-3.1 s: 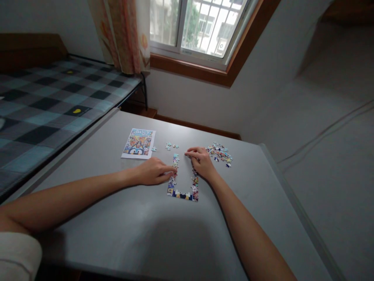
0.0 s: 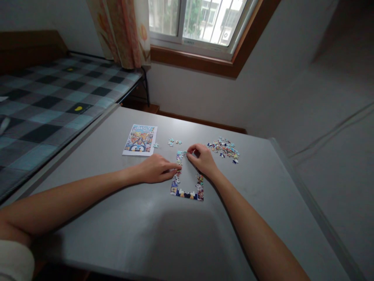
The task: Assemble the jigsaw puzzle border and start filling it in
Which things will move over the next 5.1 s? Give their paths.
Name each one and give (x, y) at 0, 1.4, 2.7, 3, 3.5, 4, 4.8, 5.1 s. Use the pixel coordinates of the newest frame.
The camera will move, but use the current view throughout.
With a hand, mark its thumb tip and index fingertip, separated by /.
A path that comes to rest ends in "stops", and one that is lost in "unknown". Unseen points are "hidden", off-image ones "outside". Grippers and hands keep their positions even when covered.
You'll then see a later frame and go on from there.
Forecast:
light blue jigsaw piece: (185, 153) (191, 145) (191, 144) (191, 148) (192, 150) stops
right hand: (188, 154)/(187, 153) (193, 150)/(188, 147) (197, 151)/(188, 147) (200, 151)/(189, 145) (203, 150)/(193, 146) (199, 151)/(189, 151) (194, 151)/(190, 150) (198, 148)/(193, 148)

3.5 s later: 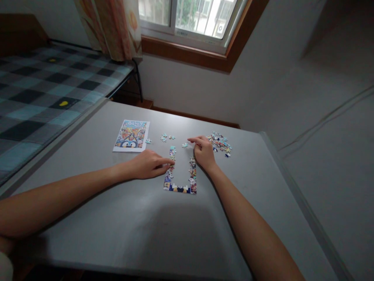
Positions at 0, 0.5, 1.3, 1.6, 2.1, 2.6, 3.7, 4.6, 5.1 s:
blue and white jigsaw piece: (148, 141) (148, 141) (148, 141) (148, 141) (148, 141) (148, 141) (184, 147) stops
right hand: (196, 145)/(186, 141) (192, 145)/(182, 147) (188, 146)/(184, 145) (191, 143)/(186, 143) (189, 145)/(185, 144) (159, 139)/(155, 137) (184, 146)/(182, 146) (187, 144)/(184, 149) (187, 144)/(185, 148)

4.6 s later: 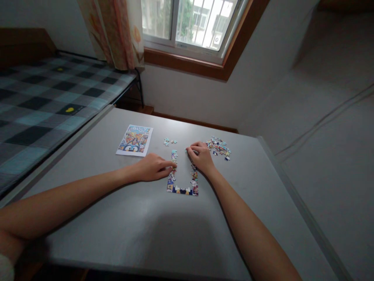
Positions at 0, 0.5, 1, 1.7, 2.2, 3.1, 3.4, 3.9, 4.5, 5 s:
light blue jigsaw piece: (167, 144) (167, 144) (167, 144) (167, 144) (167, 144) (167, 144) (166, 145) (167, 145) (180, 151) (179, 152)
right hand: (188, 148)/(186, 153) (188, 148)/(186, 152) (188, 149)/(186, 151) (188, 149)/(185, 151) (188, 149)/(186, 151) (172, 144)/(172, 145) (165, 144)/(169, 144) (169, 147)/(168, 145) (182, 152)/(180, 152) (181, 152)/(179, 152)

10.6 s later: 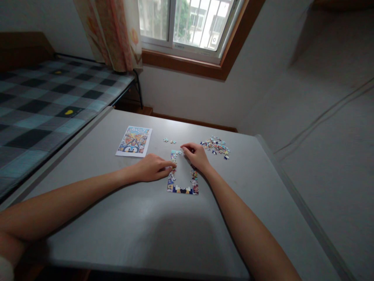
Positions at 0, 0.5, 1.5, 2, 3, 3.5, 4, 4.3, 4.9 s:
right hand: (183, 148)/(180, 150) (183, 148)/(179, 149) (199, 138)/(194, 138) (197, 138)/(192, 139) (195, 139)/(191, 140) (201, 140)/(197, 138) stops

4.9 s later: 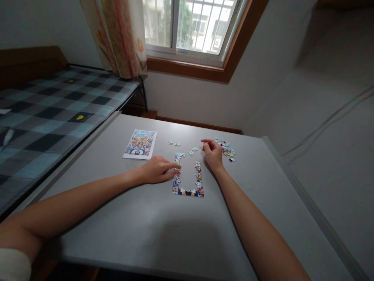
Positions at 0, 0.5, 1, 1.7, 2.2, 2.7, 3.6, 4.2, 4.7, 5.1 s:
light blue jigsaw piece: (171, 143) (171, 143) (171, 143) (171, 143) (171, 143) (171, 144) (199, 154) stops
right hand: (205, 144)/(201, 142) (205, 144)/(201, 142) (205, 144)/(201, 142) (205, 143)/(201, 142) (171, 139)/(177, 140) (170, 145)/(172, 143) (201, 154)/(198, 154) stops

